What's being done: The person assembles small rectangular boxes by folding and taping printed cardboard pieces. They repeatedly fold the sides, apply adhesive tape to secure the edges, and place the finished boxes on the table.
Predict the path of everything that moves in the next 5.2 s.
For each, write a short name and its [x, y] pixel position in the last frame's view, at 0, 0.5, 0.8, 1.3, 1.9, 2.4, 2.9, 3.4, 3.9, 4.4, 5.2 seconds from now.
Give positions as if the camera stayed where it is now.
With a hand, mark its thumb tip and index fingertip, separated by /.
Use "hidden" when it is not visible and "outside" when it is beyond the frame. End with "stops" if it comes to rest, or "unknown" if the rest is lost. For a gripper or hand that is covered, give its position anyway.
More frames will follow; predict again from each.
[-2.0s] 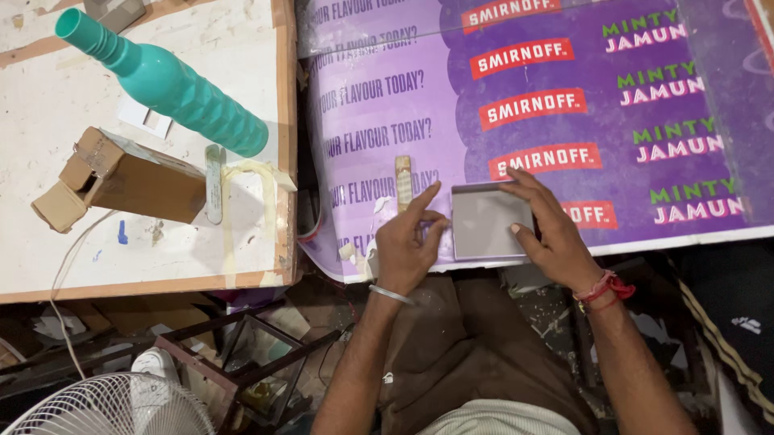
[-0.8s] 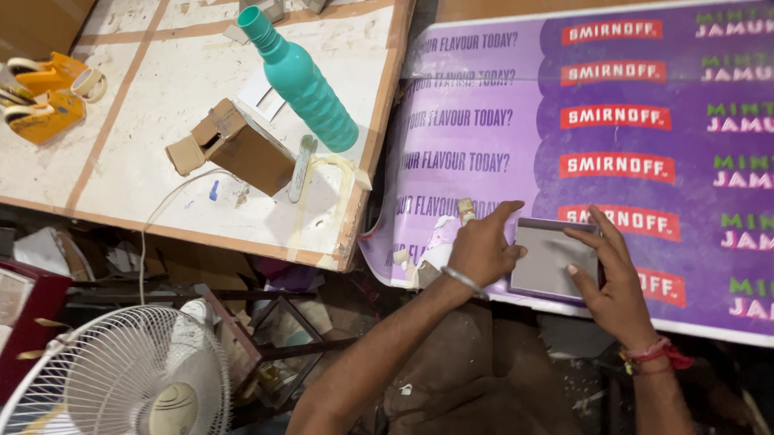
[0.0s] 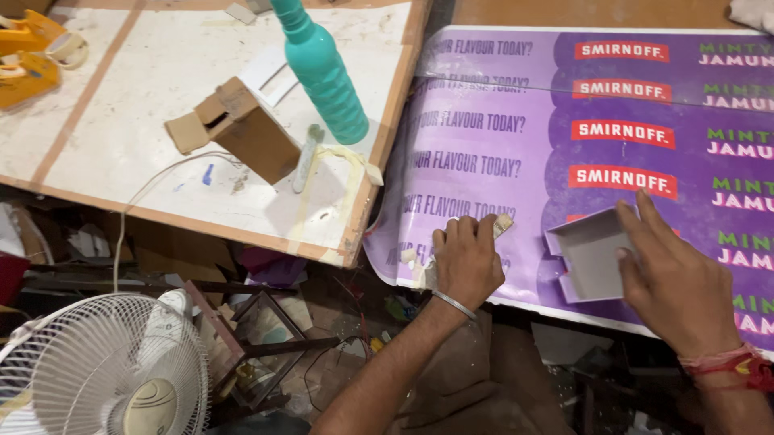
purple printed cardboard box: [593, 255] [612, 254] [602, 241] [602, 235] [601, 236] [591, 236] [593, 242] [597, 234] [605, 231] [600, 239] [610, 280]
small taped wooden creasing tool: [498, 226] [562, 274] hidden hidden hidden hidden hidden hidden hidden hidden hidden
left hand: [486, 252]/[491, 218] [550, 274]/[559, 264] [563, 263]/[563, 263] [566, 247]/[566, 251] [555, 254]/[562, 252] [571, 278]/[588, 267] [571, 291]/[588, 277] [579, 288]/[589, 281] [584, 302]/[597, 288] [577, 304]/[588, 292] [565, 272]/[563, 271]
right hand: [618, 254]/[619, 203] [595, 241]/[615, 213] [586, 235]/[606, 222] [586, 231]/[609, 214] [586, 229]/[612, 216] [581, 226]/[605, 212] [581, 227]/[609, 219] [581, 226]/[610, 213] [584, 223]/[611, 213] [580, 228]/[606, 215] [608, 306]/[631, 302]

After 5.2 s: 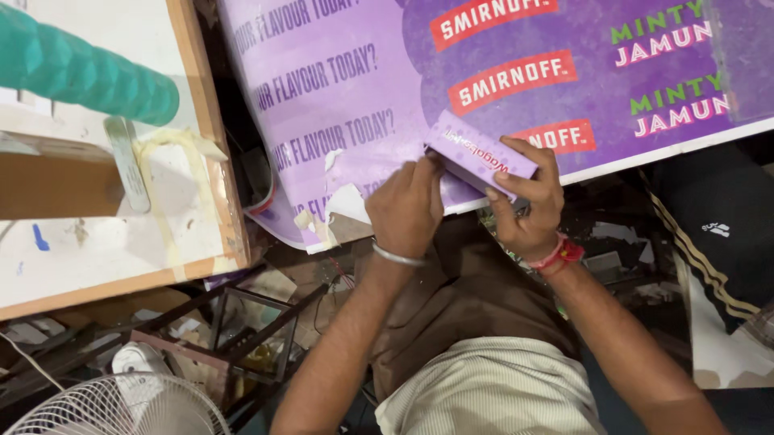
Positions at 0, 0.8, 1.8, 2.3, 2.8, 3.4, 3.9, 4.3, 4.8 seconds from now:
purple printed cardboard box: [480, 157] [487, 156] [469, 165] [479, 164] [459, 125] [441, 110] [432, 121] [434, 117] [438, 114]
small taped wooden creasing tool: hidden hidden hidden [450, 194] [438, 179] [382, 130] stops
left hand: [438, 167]/[434, 167] [479, 208]/[482, 197] [460, 190]/[459, 189] [461, 190]/[454, 182] [435, 195]/[427, 184] [384, 143]/[372, 130] stops
right hand: [488, 185]/[504, 174] [495, 177]/[506, 171] [477, 180]/[493, 173] [479, 189]/[498, 169] [467, 104]/[488, 34] [482, 133]/[469, 115] [463, 134]/[474, 132] [473, 118]/[481, 111] [471, 129]/[467, 122]

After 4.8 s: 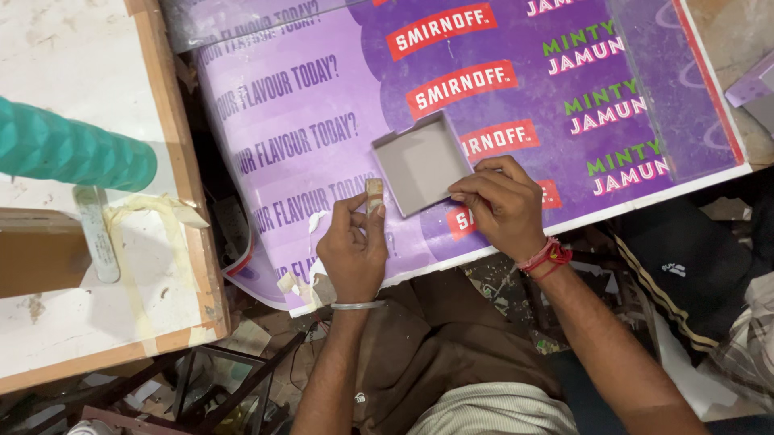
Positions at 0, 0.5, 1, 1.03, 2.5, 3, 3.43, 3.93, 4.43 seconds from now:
purple printed cardboard box: [422, 163] [433, 270] outside outside outside stops
small taped wooden creasing tool: [374, 195] [350, 197] [357, 198] [357, 197] [377, 199] [376, 198] [382, 198] [384, 196] [389, 200]
left hand: [381, 208]/[367, 198] [360, 209]/[344, 196] [365, 211]/[353, 201] [365, 210]/[352, 200] [383, 211]/[372, 202] [381, 210]/[372, 199] [388, 209]/[374, 200] [388, 206]/[374, 192] [396, 210]/[382, 196]
right hand: [459, 189]/[455, 184] [476, 277]/[479, 276] [384, 239]/[408, 144] [382, 244]/[395, 157] [417, 210]/[415, 199] [416, 214]/[416, 202] [427, 220]/[428, 213] [436, 216]/[437, 213] [436, 220]/[437, 216]

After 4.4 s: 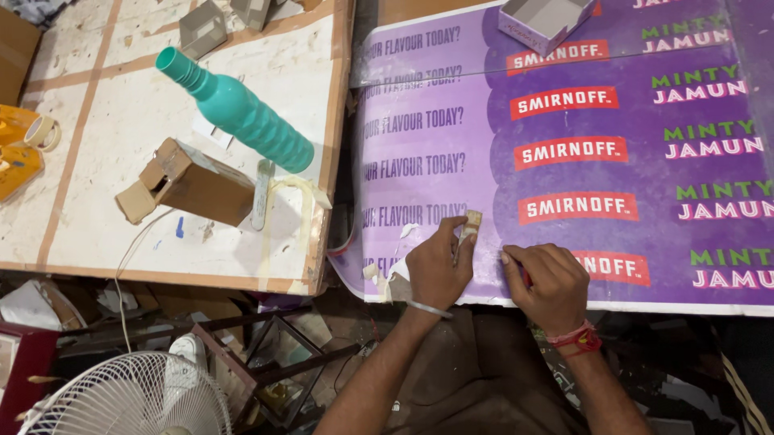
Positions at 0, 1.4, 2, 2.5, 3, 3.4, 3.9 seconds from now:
purple printed cardboard box: hidden hidden hidden [682, 161] [682, 161] [687, 164] [566, 219]

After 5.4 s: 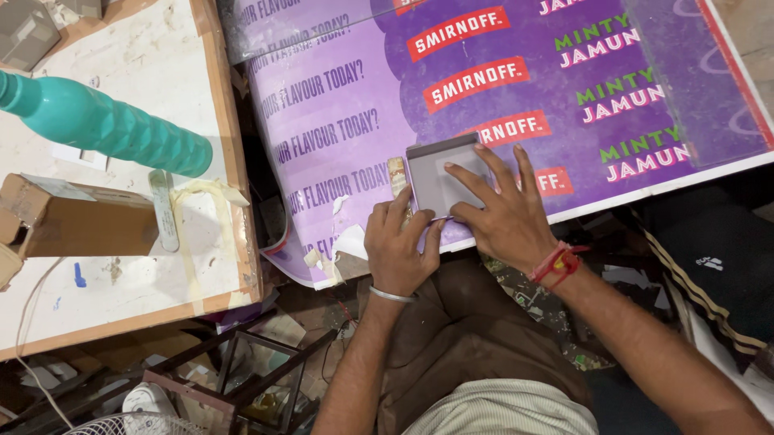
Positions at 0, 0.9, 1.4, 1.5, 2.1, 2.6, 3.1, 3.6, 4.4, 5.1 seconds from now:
purple printed cardboard box: [450, 178] [492, 173] [546, 159] [551, 158] [508, 112] [437, 114] [425, 129] [452, 113] [446, 126] [507, 152]
small taped wooden creasing tool: [398, 179] [415, 202] [445, 208] [441, 203] [467, 212] [463, 211] hidden hidden [464, 210] [437, 201]
left hand: [439, 223]/[430, 215] [412, 218]/[416, 190] [433, 219]/[438, 187] [427, 214]/[435, 188] [459, 217]/[456, 215] [448, 211]/[447, 212] [454, 209]/[456, 209] [444, 225]/[458, 202] [448, 224]/[460, 193] [442, 203]/[427, 177]
right hand: [469, 217]/[463, 216] [505, 164]/[489, 141] [482, 168]/[455, 143] [465, 173]/[451, 149] [434, 164]/[431, 128] [430, 165]/[429, 128] [428, 164]/[429, 124] [431, 162]/[432, 123] [428, 162]/[430, 122] [481, 214]/[520, 168]

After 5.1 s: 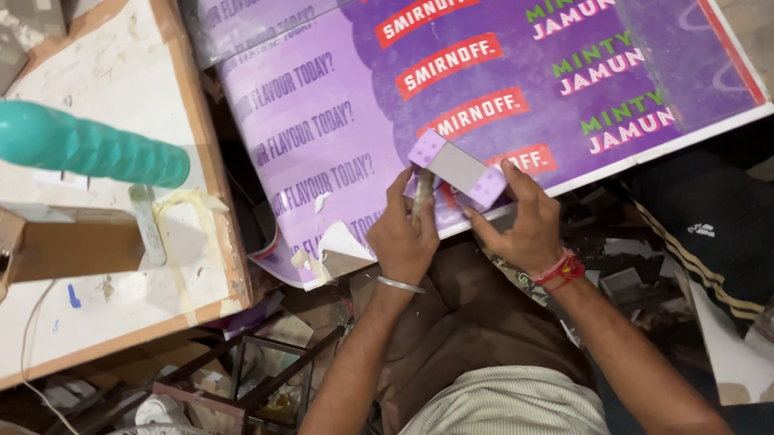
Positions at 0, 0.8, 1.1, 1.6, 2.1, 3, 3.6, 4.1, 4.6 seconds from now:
purple printed cardboard box: [457, 170] [447, 162] [454, 159] [452, 162] [450, 159] [454, 157] [431, 166] [427, 171] [487, 170]
small taped wooden creasing tool: [422, 196] [439, 189] [433, 186] [422, 181] [430, 199] [440, 203] [453, 226] [449, 212] hidden
left hand: [428, 198]/[411, 172] [443, 195]/[445, 185] [443, 192]/[444, 180] [424, 188]/[422, 184] [438, 204]/[435, 192] [450, 215]/[446, 209] [463, 224]/[455, 210] [454, 216]/[445, 215] [483, 218]/[485, 205]
right hand: [467, 206]/[503, 158] [456, 203]/[485, 172] [460, 201]/[485, 169] [456, 202]/[481, 175] [453, 201]/[488, 178] [463, 202]/[485, 174] [417, 203]/[429, 103] [432, 173]/[415, 147] [498, 180]/[507, 165]

